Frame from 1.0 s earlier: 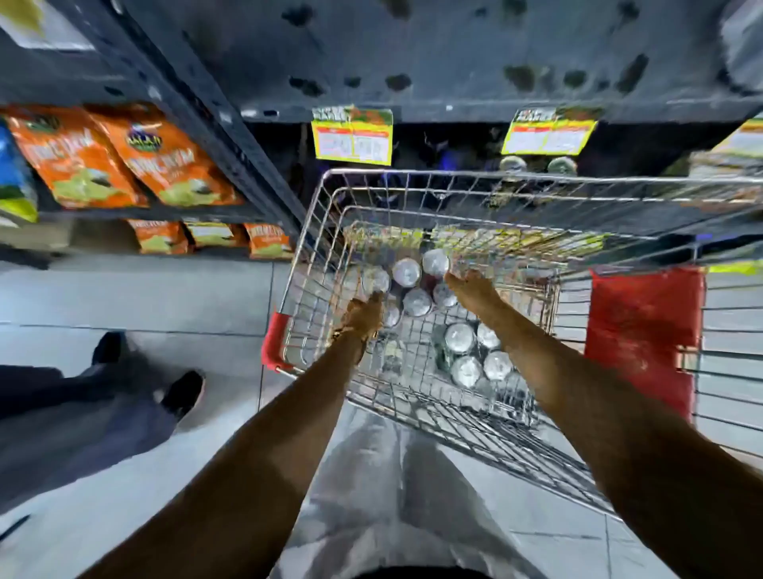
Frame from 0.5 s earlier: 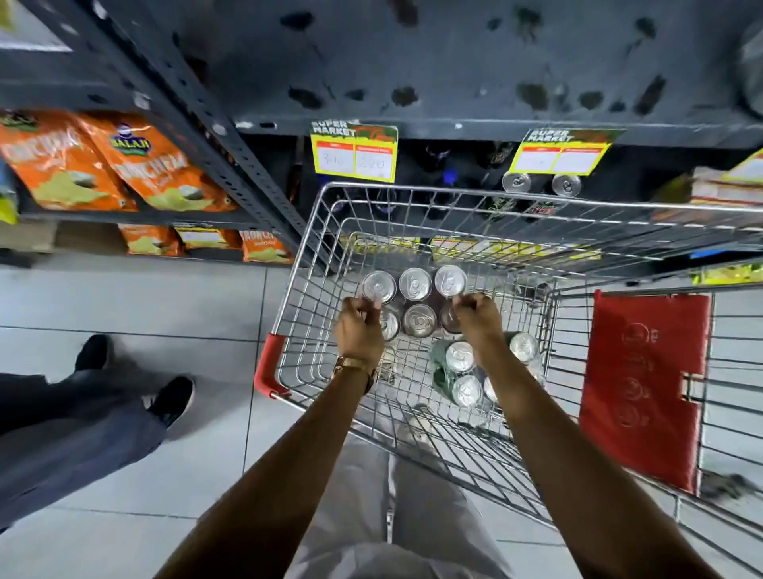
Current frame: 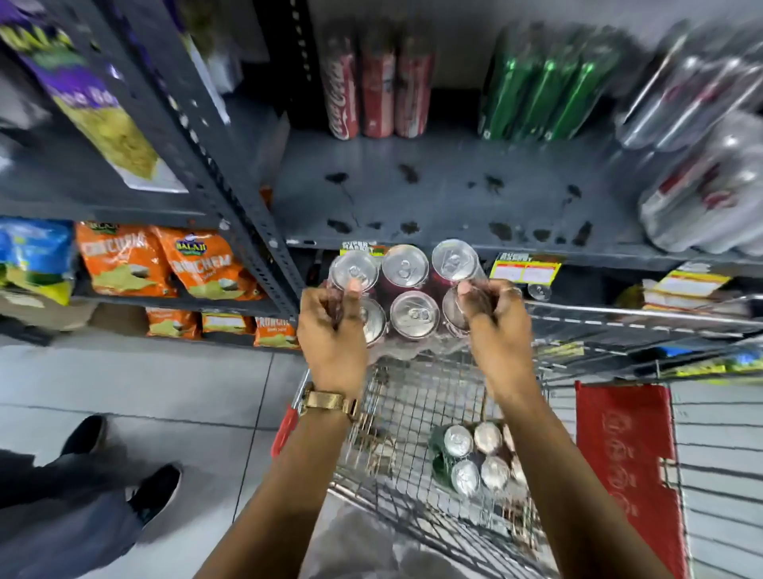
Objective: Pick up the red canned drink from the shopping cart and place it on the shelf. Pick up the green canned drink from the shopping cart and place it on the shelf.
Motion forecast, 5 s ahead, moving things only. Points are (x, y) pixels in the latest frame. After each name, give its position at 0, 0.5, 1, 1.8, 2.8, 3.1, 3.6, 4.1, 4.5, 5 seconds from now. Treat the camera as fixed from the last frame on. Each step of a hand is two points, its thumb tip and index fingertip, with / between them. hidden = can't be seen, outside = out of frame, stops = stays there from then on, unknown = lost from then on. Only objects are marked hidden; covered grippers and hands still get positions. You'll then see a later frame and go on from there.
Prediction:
six-pack of red Coca-Cola cans: (408, 298) (372, 153) stops
six-pack of green cans: (479, 458) (479, 458) (479, 458) (493, 458) (567, 375) (620, 253) (578, 169) (575, 169) (582, 175) (576, 178)
left hand: (349, 286)/(335, 309) (318, 142)/(314, 153) (329, 137)/(320, 151) (442, 419)/(453, 444) (491, 335)/(487, 351) (530, 192)/(528, 214) (526, 110)/(505, 143) (534, 115)/(520, 151) (542, 144)/(524, 165) (539, 137)/(528, 161)
right hand: (463, 285)/(466, 283) (421, 106)/(423, 126) (422, 103)/(422, 126) (524, 442)/(528, 446) (616, 372)/(603, 398) (677, 244)/(682, 287) (644, 137)/(630, 166) (637, 141)/(640, 171) (647, 139)/(652, 162) (649, 144)/(628, 173)

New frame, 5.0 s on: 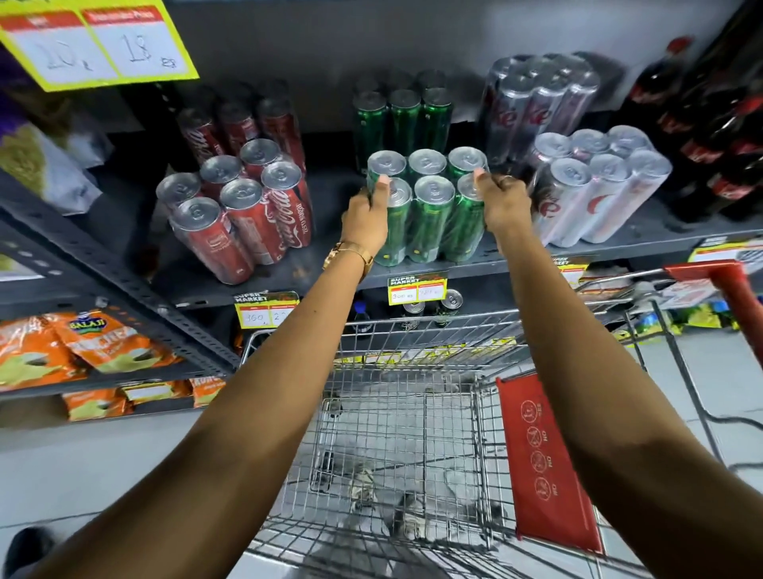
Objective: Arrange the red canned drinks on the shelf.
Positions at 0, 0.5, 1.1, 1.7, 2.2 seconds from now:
left hand: (384, 176)/(389, 195) (243, 215)/(199, 194) (190, 197)/(189, 204) (186, 205)/(187, 220) (185, 203)/(197, 215)
right hand: (478, 169)/(473, 193) (306, 160)/(321, 151) (278, 189)/(297, 214) (278, 193)/(301, 228) (282, 195)/(298, 224)

